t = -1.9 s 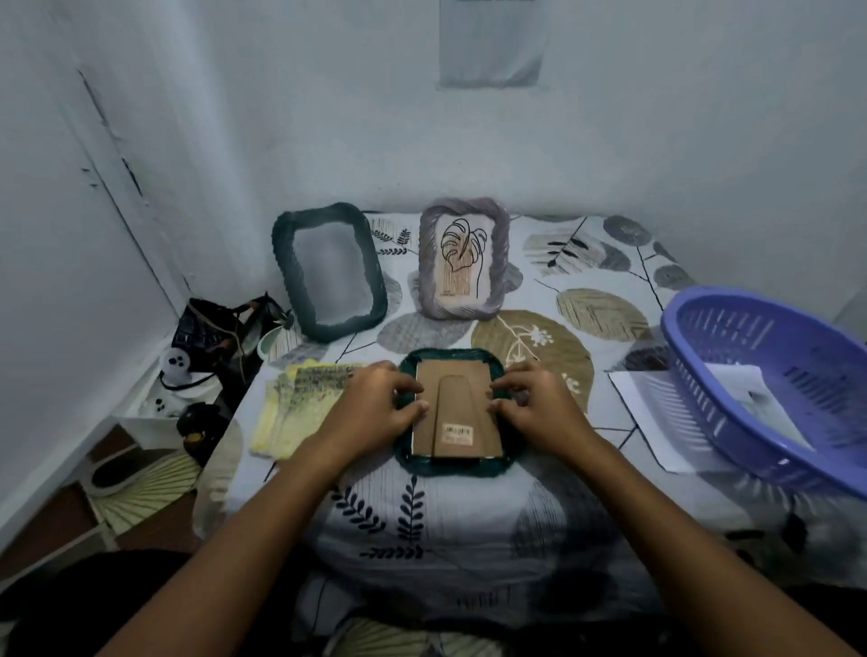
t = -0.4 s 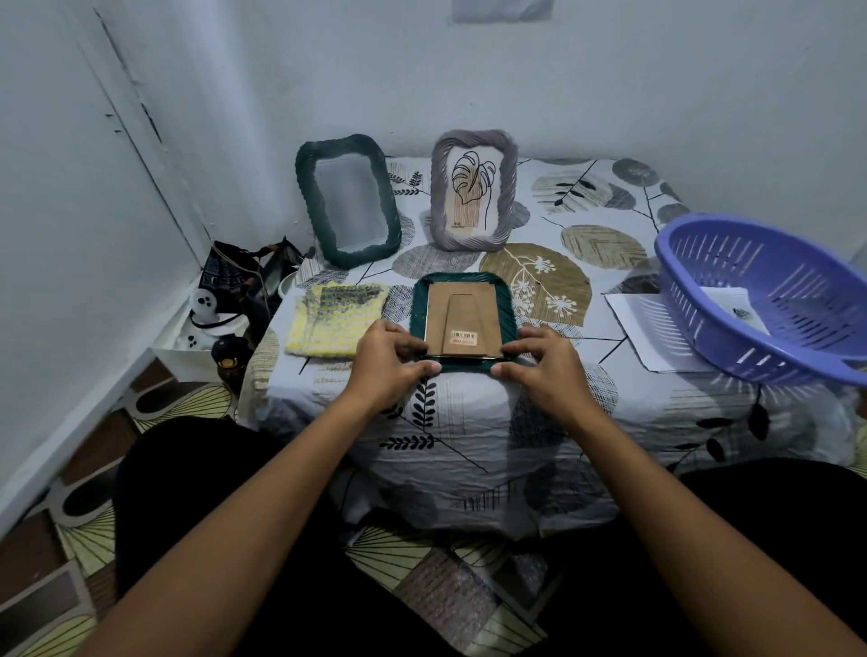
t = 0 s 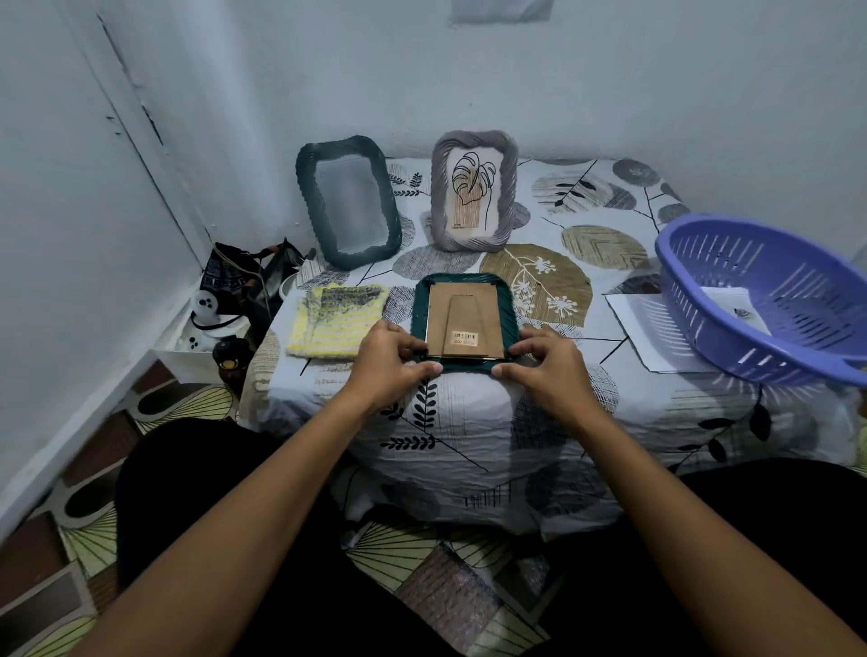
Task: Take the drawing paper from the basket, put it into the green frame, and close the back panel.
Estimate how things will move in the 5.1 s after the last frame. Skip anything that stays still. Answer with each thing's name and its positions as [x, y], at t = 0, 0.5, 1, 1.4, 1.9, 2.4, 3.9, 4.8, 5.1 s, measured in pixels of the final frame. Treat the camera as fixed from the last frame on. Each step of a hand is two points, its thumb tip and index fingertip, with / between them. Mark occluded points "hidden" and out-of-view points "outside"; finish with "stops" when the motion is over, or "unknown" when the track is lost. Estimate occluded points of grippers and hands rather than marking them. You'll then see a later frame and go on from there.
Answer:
left hand: [442, 363]/[426, 340] [443, 362]/[427, 342] [444, 365]/[427, 345] [441, 365]/[427, 348] [443, 367]/[425, 355] [442, 367]/[427, 355] [437, 326]/[439, 304] [427, 338]/[428, 321] [425, 339]/[428, 323]
right hand: [493, 369]/[507, 351] [497, 370]/[509, 350] [498, 368]/[507, 348] [496, 368]/[506, 347] [497, 369]/[508, 352] [496, 370]/[504, 357] [511, 310]/[504, 296] [505, 323]/[497, 316] [498, 325]/[496, 317]

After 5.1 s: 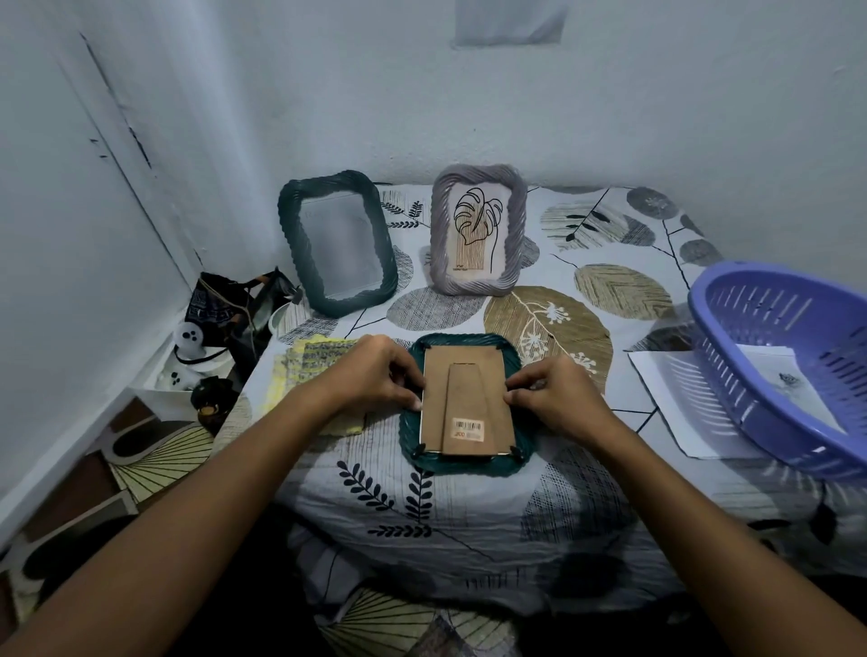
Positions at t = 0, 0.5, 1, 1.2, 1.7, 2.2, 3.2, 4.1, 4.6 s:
green picture frame with cat drawing: [466, 402] [467, 402] [470, 356] [480, 333] [507, 339] [502, 320] [488, 389] [488, 382] [484, 377]
yellow cloth: [309, 373] [309, 373] [309, 373] [309, 373] [309, 373] [309, 373] [309, 373] [309, 373] [332, 391]
left hand: [421, 408]/[425, 389] [421, 383]/[418, 359] [418, 337]/[417, 325] [491, 292]/[491, 288] [509, 280]/[499, 273] [438, 291]/[440, 277] [448, 379]/[430, 368] [485, 434]/[449, 341] [372, 368]/[349, 338]
right hand: [506, 393]/[504, 381] [522, 383]/[525, 376] [524, 359]/[526, 339] [521, 326]/[522, 305] [508, 300]/[506, 287] [552, 305]/[541, 303] [530, 378]/[536, 384] [500, 447]/[529, 348] [406, 359]/[413, 334]

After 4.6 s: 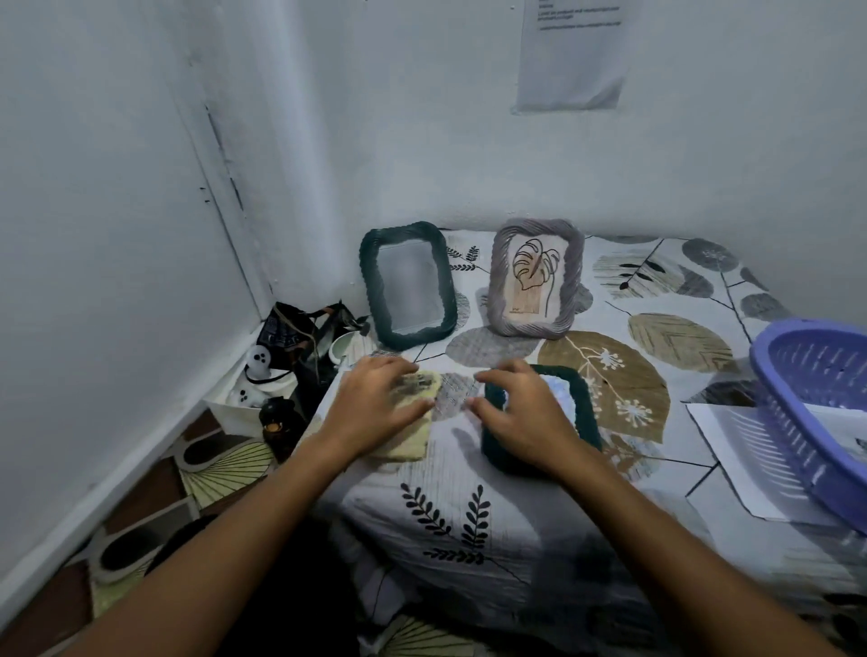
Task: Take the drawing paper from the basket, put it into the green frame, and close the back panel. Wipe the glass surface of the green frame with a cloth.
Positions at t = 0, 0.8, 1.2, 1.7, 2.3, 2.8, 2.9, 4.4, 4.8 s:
green picture frame with cat drawing: [553, 413] [553, 413] [553, 413] [543, 422] [540, 427] [534, 428] [539, 427] [545, 427] [547, 428]
yellow cloth: [402, 417] [412, 384] [597, 343] [552, 368] [559, 377] [557, 401] [558, 412] [592, 380] [586, 383]
left hand: [438, 399]/[415, 370] [399, 401]/[384, 388] [510, 380]/[490, 360] [525, 447]/[496, 369] [519, 467]/[496, 376] stops
right hand: [469, 394]/[474, 370] [416, 385]/[405, 376] [603, 341]/[597, 312] [524, 383]/[530, 352] [507, 389]/[509, 364] [508, 426]/[503, 394] [509, 440]/[501, 407] [535, 401]/[542, 370] [521, 399]/[529, 369]

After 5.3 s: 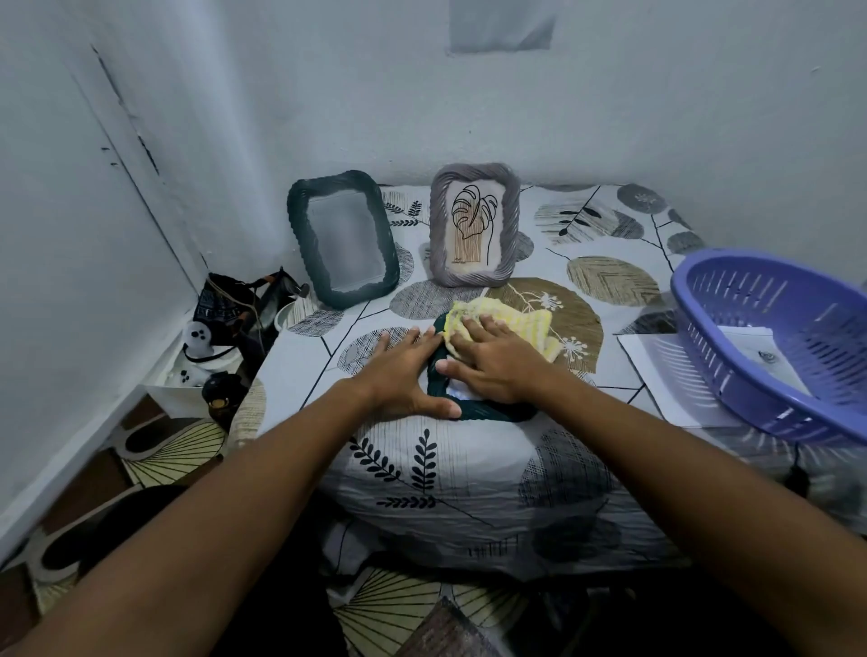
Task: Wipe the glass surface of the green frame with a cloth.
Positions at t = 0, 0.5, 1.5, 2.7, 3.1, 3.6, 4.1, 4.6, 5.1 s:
yellow cloth: [504, 332] [506, 374] [508, 370] [552, 358] [550, 369] [556, 372] [565, 340] [558, 335] [535, 326]
right hand: [441, 364]/[450, 330] [453, 421]/[447, 383] [470, 416]/[458, 391] [511, 397]/[503, 379] [509, 416]/[502, 391] [513, 416]/[505, 398] [502, 357]/[509, 350] [498, 350]/[504, 340] [466, 336]/[475, 326]

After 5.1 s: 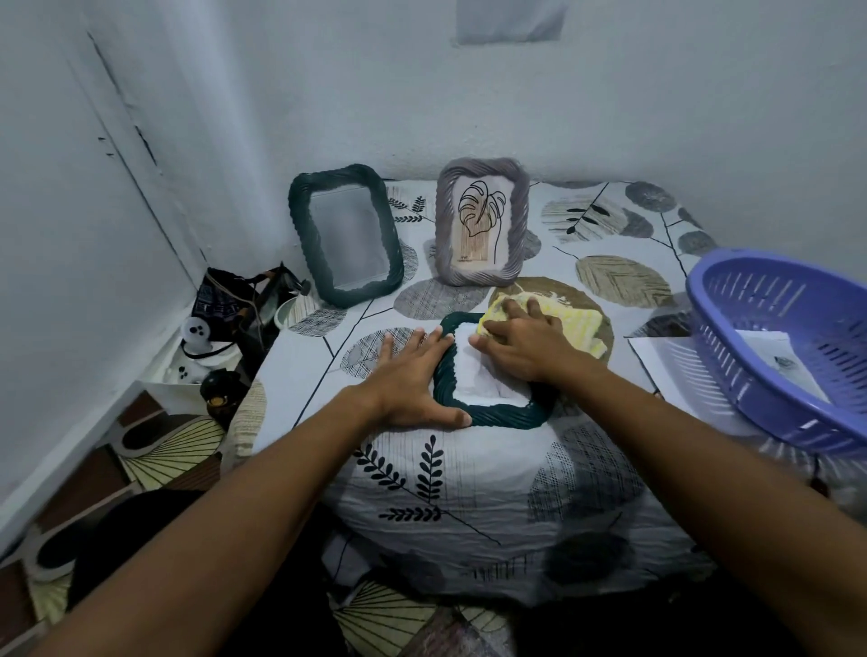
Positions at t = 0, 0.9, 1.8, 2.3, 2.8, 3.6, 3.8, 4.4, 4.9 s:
yellow cloth: [545, 328] [521, 323] [517, 327] [521, 360] [518, 349] [537, 365] [559, 362] [563, 319] [561, 348]
right hand: [473, 338]/[482, 327] [450, 340]/[457, 327] [456, 359]/[455, 335] [468, 409]/[454, 385] [456, 375]/[452, 353] [500, 413]/[483, 400] [536, 411]/[519, 401] [516, 339]/[508, 336] [537, 383]/[519, 379]

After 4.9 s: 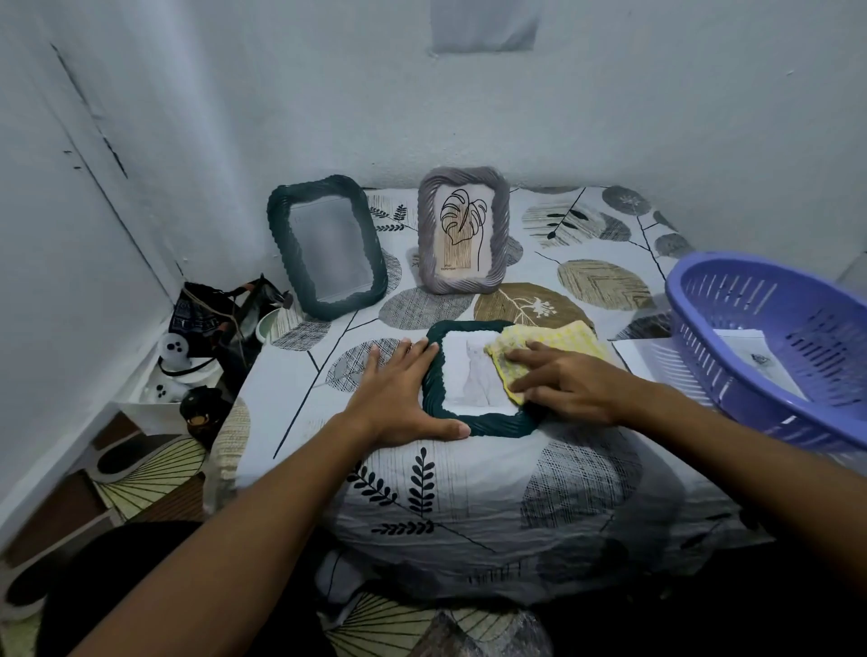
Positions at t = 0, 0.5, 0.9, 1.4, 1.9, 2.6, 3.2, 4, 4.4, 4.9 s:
yellow cloth: [547, 354] [545, 353] [545, 345] [545, 339] [542, 353] [556, 339] [562, 337] [512, 342] [522, 383] [514, 363]
right hand: [525, 390]/[507, 386] [536, 388]/[509, 388] [541, 375]/[507, 371] [527, 370]/[504, 366] [540, 400]/[505, 391] [523, 363]/[498, 349] [521, 353]/[503, 343] [458, 369]/[441, 344] [480, 419]/[450, 398] [451, 390]/[441, 362]

